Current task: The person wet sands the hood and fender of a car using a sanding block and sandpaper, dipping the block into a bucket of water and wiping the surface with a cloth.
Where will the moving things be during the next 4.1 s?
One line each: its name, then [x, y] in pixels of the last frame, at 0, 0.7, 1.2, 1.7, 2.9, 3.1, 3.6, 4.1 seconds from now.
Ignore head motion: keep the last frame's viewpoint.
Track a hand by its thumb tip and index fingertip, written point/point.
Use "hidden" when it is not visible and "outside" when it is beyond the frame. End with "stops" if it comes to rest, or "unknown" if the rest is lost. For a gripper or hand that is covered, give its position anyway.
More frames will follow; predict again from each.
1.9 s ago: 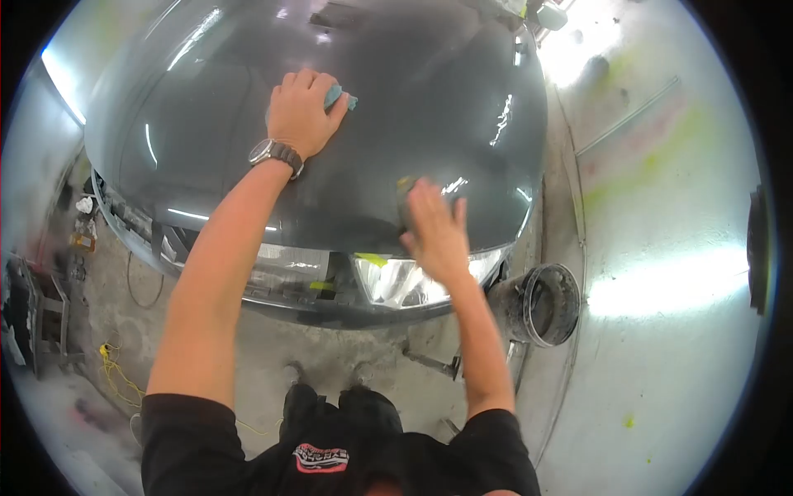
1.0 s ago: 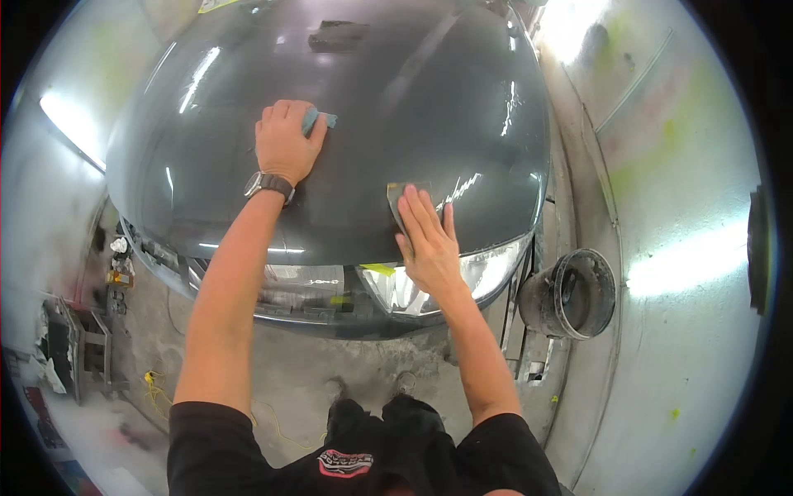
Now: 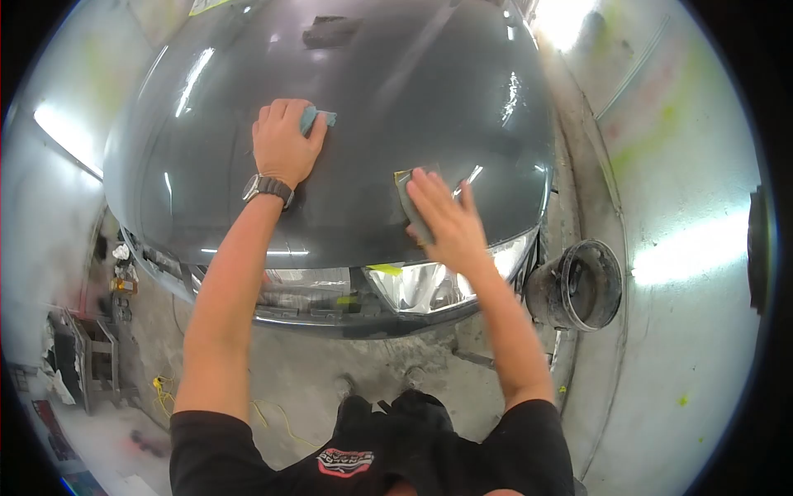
sanding block wrapped in gray sandpaper: [414, 198] [438, 56] [427, 56] [417, 71] [385, 263] [387, 257] [403, 256] [458, 199]
right hand: [411, 226]/[412, 181] [433, 66]/[441, 51] [422, 62]/[426, 50] [412, 86]/[415, 67] [397, 291]/[380, 259] [370, 288]/[384, 257] [399, 279]/[400, 247] [449, 230]/[463, 190]

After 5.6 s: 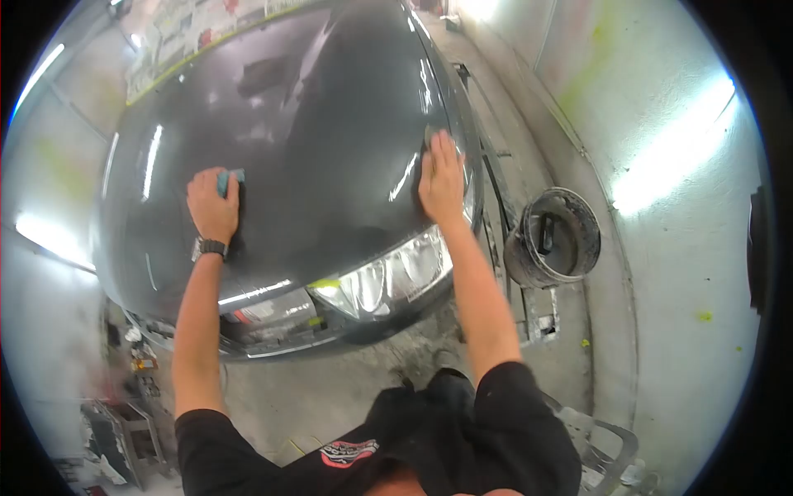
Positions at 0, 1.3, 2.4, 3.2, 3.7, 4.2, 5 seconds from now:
sanding block wrapped in gray sandpaper: [432, 143] [414, 158] [373, 155] [421, 86] [427, 99] [427, 95] [445, 166]
blue cloth: [226, 182] [265, 161] stops
left hand: [232, 177]/[223, 173] [277, 154]/[262, 151] stops
right hand: [425, 157]/[434, 136] [411, 191]/[404, 152] [387, 182]/[375, 143] [415, 101]/[424, 81] [423, 115]/[429, 95] [424, 110]/[428, 92] [437, 192]/[448, 161]

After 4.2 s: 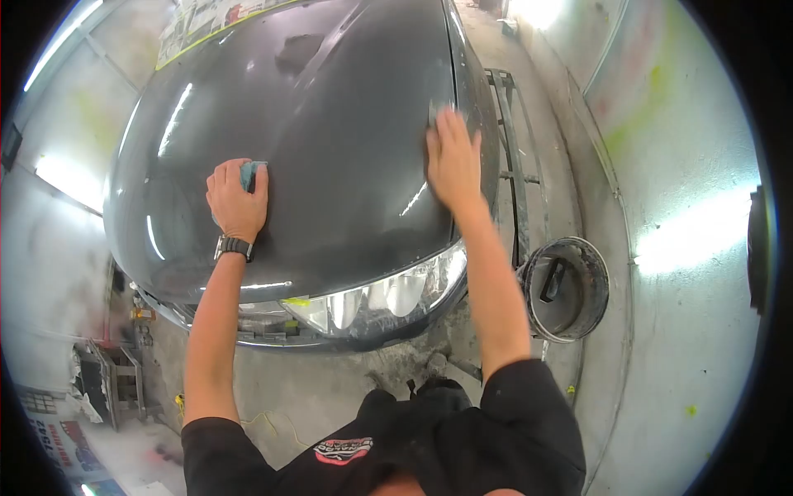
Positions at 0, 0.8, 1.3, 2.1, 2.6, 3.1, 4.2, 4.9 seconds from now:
sanding block wrapped in gray sandpaper: [437, 118] [440, 206] [439, 149] [433, 55] [376, 97] [348, 106] [316, 73] [271, 168]
blue cloth: [249, 175] [249, 174] [248, 175] [246, 173] [242, 178] [245, 174] [190, 194] [191, 194]
left hand: [261, 168]/[248, 163] [262, 168]/[248, 164] [261, 169]/[247, 164] [258, 164]/[246, 161] [254, 173]/[239, 168] [253, 171]/[240, 167] [194, 189]/[187, 186] [194, 188]/[188, 186]
right hand: [430, 136]/[440, 114] [425, 233]/[444, 201] [428, 172]/[442, 144] [429, 65]/[434, 53] [380, 121]/[374, 85] [355, 129]/[348, 95] [311, 85]/[321, 62] [276, 205]/[273, 165]

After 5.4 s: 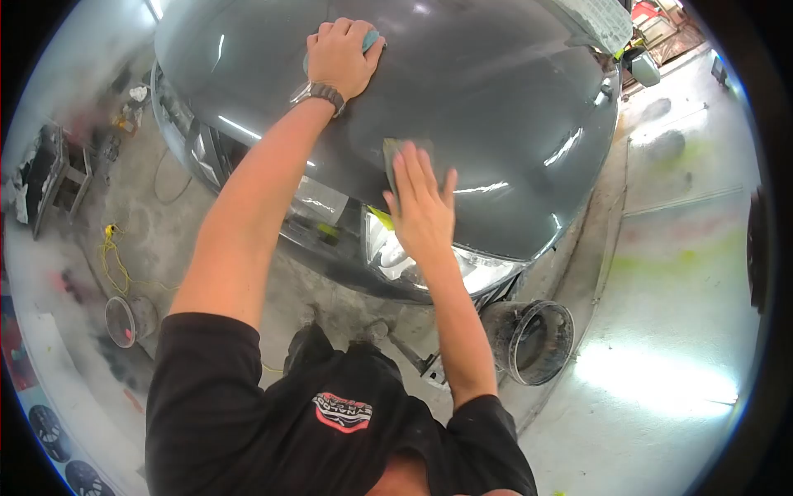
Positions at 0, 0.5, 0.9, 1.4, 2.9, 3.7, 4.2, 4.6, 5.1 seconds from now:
sanding block wrapped in gray sandpaper: [399, 162] [418, 157] [418, 139] [368, 189] [426, 250] [431, 243] [436, 231] [473, 237] [474, 230]
right hand: [387, 197]/[400, 157] [412, 183]/[425, 149] [398, 174]/[422, 135] [365, 224]/[366, 185] [411, 271]/[420, 237] [411, 270]/[424, 239] [403, 257]/[426, 230] [433, 252]/[454, 229] [442, 250]/[476, 227]

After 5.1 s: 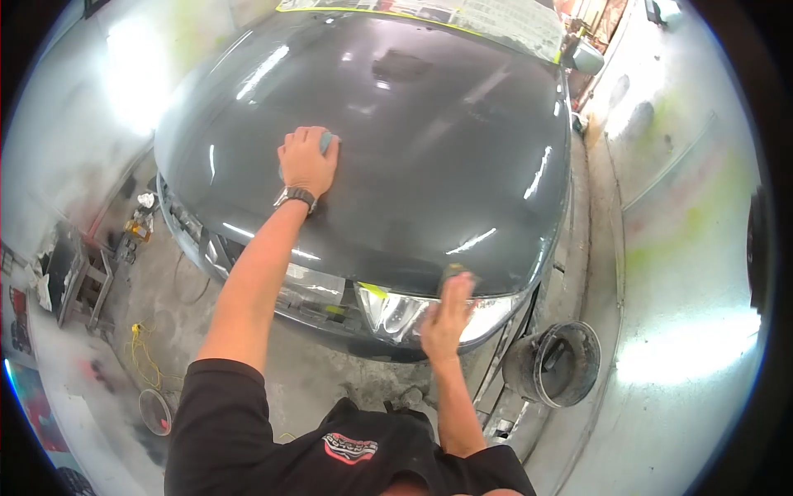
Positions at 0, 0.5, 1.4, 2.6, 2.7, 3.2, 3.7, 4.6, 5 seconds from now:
sanding block wrapped in gray sandpaper: [455, 279] [461, 269] [524, 244] [552, 137] [542, 149] [502, 140] [500, 137] [455, 120] [437, 144]
right hand: [432, 305]/[454, 276] [450, 292]/[461, 259] [511, 250]/[526, 230] [548, 143]/[551, 133] [535, 156]/[543, 142] [489, 161]/[502, 137] [487, 150]/[499, 133] [446, 137]/[452, 119] [436, 161]/[440, 140]

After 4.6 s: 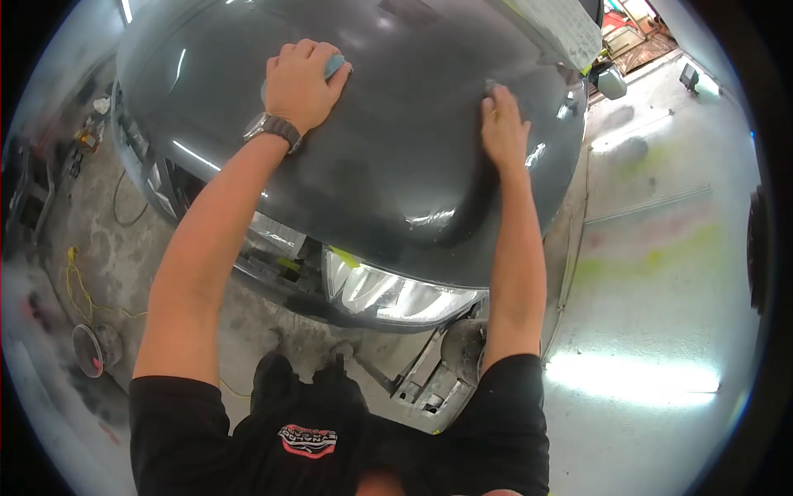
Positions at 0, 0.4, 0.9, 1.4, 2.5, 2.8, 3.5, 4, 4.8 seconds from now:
sanding block wrapped in gray sandpaper: [492, 93] [465, 111] [467, 117] [511, 120] [504, 176] [549, 151] [527, 222] [531, 230] [487, 274]
right hand: [476, 107]/[487, 91] [459, 130]/[469, 108] [459, 136]/[469, 111] [504, 133]/[515, 112] [494, 196]/[507, 173] [549, 161]/[551, 148] [516, 242]/[528, 223] [524, 246]/[532, 227] [452, 279]/[489, 273]

